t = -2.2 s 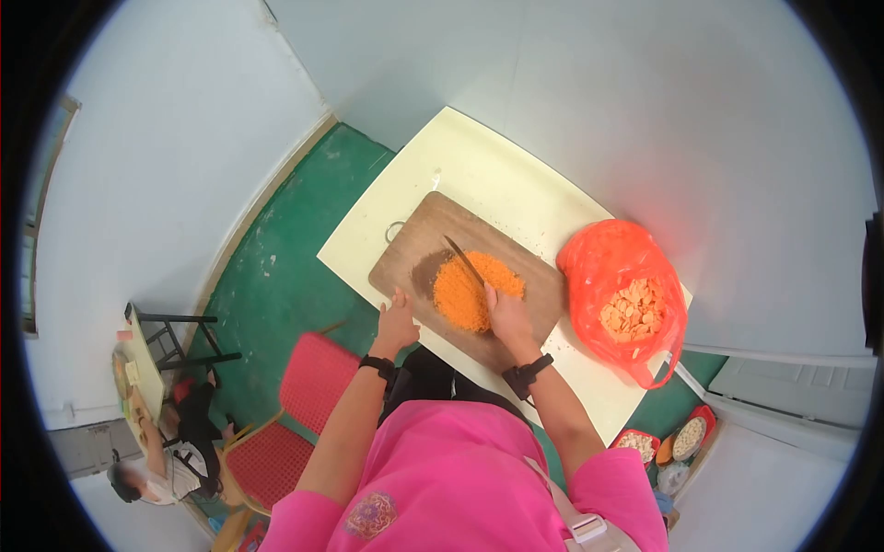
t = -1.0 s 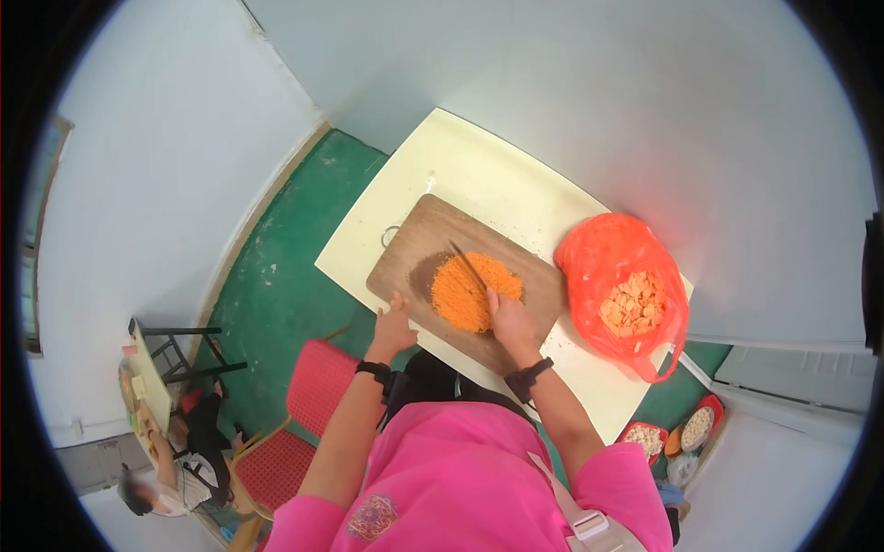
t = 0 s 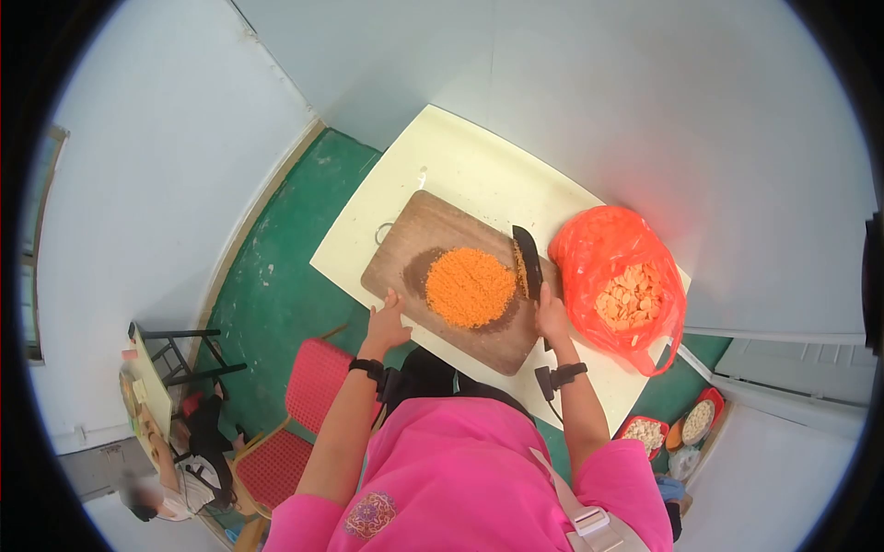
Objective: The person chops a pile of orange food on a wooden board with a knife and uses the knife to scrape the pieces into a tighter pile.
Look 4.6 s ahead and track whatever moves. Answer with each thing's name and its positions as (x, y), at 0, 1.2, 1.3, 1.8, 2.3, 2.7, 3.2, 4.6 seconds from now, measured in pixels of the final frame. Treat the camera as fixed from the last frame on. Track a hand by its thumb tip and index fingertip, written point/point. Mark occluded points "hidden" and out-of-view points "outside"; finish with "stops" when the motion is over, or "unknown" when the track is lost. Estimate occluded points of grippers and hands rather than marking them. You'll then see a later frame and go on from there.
kitchen knife: (529, 262) (466, 274) (464, 278) (462, 268) stops
right hand: (542, 283)/(536, 309) (489, 300)/(494, 310) (484, 303)/(492, 314) (483, 295)/(488, 307) stops

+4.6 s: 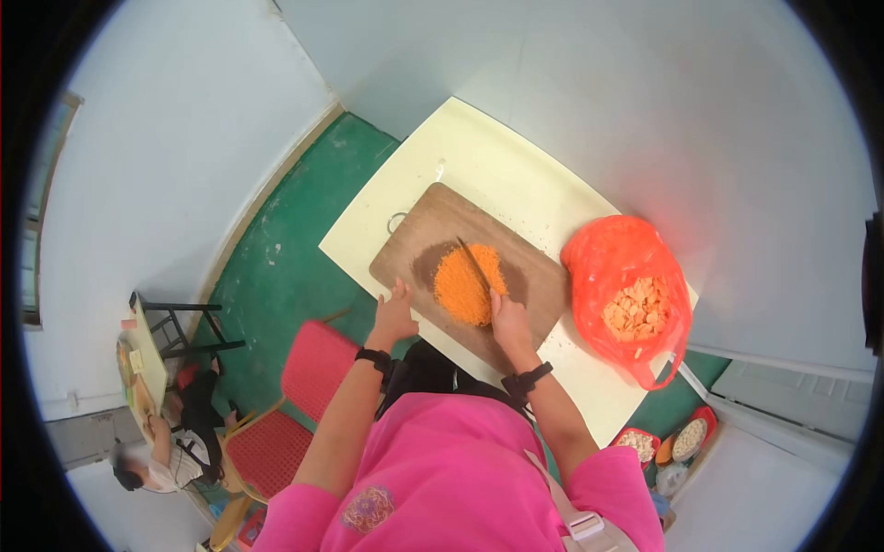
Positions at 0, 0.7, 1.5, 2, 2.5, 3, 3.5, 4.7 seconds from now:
kitchen knife: (475, 268) (508, 261) (481, 266) (473, 250) (462, 260) (457, 255) (459, 256) (479, 254)
right hand: (492, 292)/(499, 305) (520, 294)/(523, 307) (502, 287)/(516, 297) (493, 275)/(497, 289) (482, 281)/(490, 294) (478, 282)/(484, 295) (476, 283)/(486, 298) (494, 282)/(498, 296)

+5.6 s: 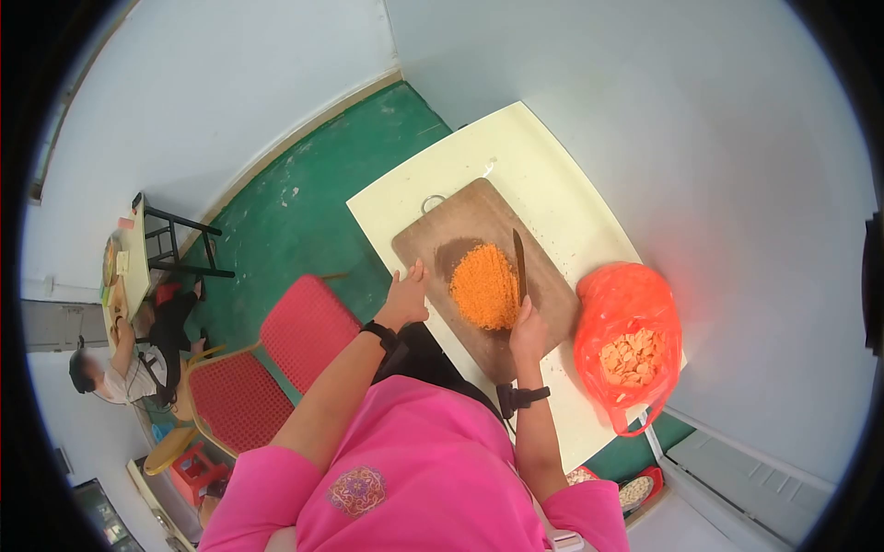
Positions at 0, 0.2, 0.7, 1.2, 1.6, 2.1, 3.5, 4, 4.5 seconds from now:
kitchen knife: (521, 266) (522, 271) (524, 284) (510, 283) (510, 273) (501, 269) (492, 274) (487, 270) (527, 279)
right hand: (525, 299)/(520, 309) (527, 304)/(523, 315) (531, 313)/(530, 325) (519, 314)/(517, 326) (517, 307)/(512, 319) (509, 301)/(506, 315) (500, 305)/(499, 321) (498, 300)/(496, 317) (525, 315)/(520, 331)

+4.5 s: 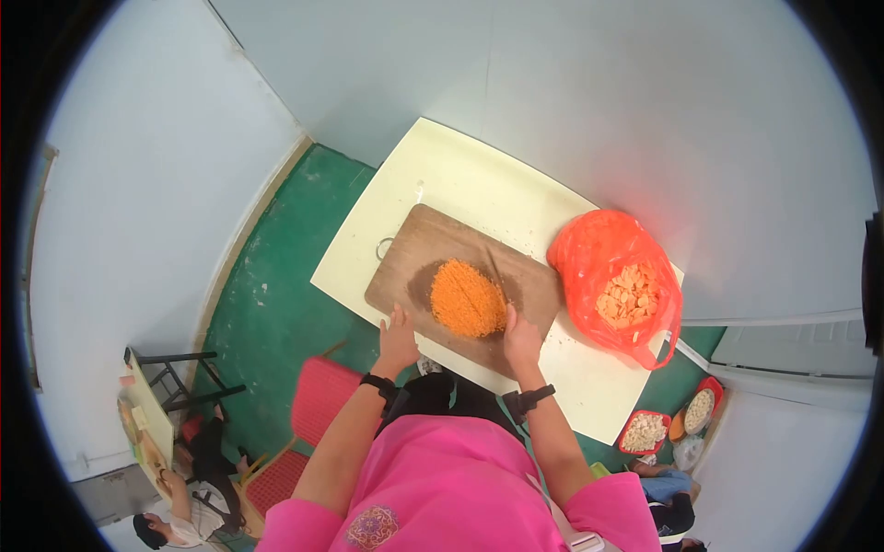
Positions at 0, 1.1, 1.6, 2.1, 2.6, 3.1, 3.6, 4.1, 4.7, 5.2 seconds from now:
kitchen knife: (496, 276) (461, 271) (456, 275) (456, 340) (475, 344) (476, 320) (458, 323) (434, 295) (429, 277) (432, 278)
left hand: (413, 349)/(405, 311) (438, 331)/(437, 311) (420, 326)/(421, 316) (408, 329)/(409, 322) (387, 348)/(389, 342) (395, 355)/(396, 349) (392, 353)/(394, 347) (409, 339)/(411, 334) (428, 306)/(430, 323) (424, 301)/(436, 318)
right hand: (508, 308)/(512, 324) (483, 289)/(499, 296) (481, 293)/(496, 298) (489, 350)/(497, 357) (506, 342)/(516, 349) (504, 319)/(514, 324) (487, 330)/(501, 339) (452, 317)/(460, 330) (436, 302)/(424, 324) (428, 322)/(433, 323)

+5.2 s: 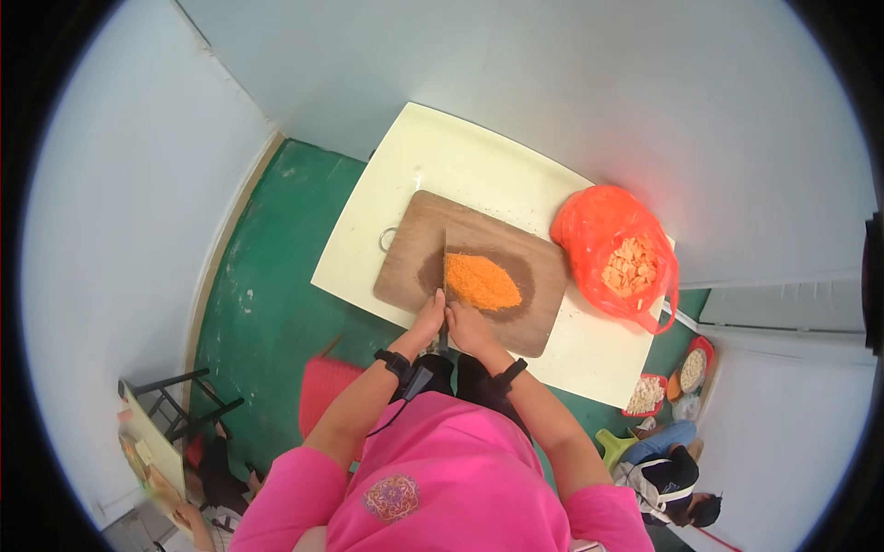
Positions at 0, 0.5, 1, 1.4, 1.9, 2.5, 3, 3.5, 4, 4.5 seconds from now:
kitchen knife: (445, 265) (452, 259) (455, 250) (455, 248) (459, 247) (460, 247) (462, 250) (466, 252) (472, 252) (473, 256)
left hand: (439, 289)/(450, 305) (433, 279)/(433, 311) (438, 271)/(434, 303) (442, 267)/(437, 299) (443, 269)/(438, 301) (444, 271)/(440, 300) (445, 270)/(439, 299) (450, 268)/(438, 297) (452, 271)/(441, 298) unknown
right hand: (448, 310)/(451, 311) (560, 294)/(547, 314) (594, 312)/(584, 331) (578, 309)/(568, 321) (540, 305)/(560, 290) (543, 295)/(561, 279) unknown

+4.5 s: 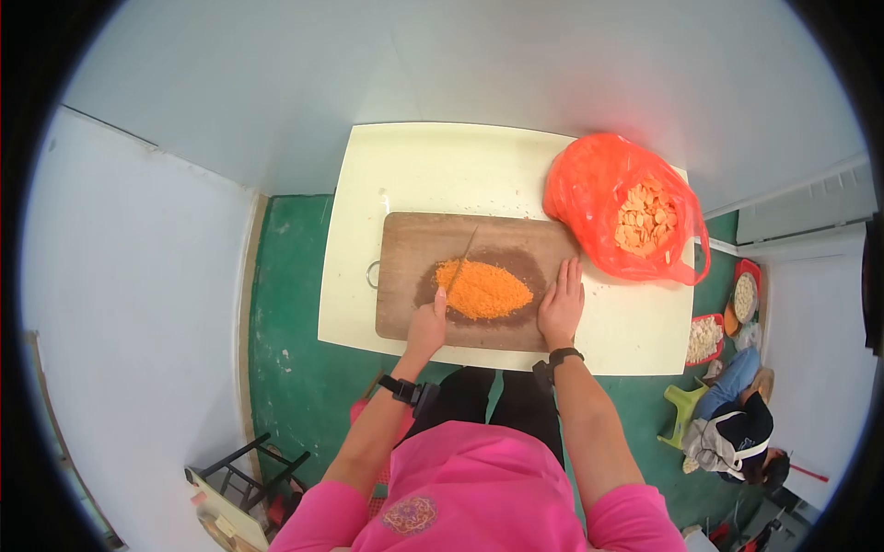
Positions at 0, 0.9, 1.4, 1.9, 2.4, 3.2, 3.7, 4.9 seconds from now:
kitchen knife: (461, 265) (467, 271) (468, 273) (447, 262) (437, 263) (466, 265) (465, 273) (467, 277)

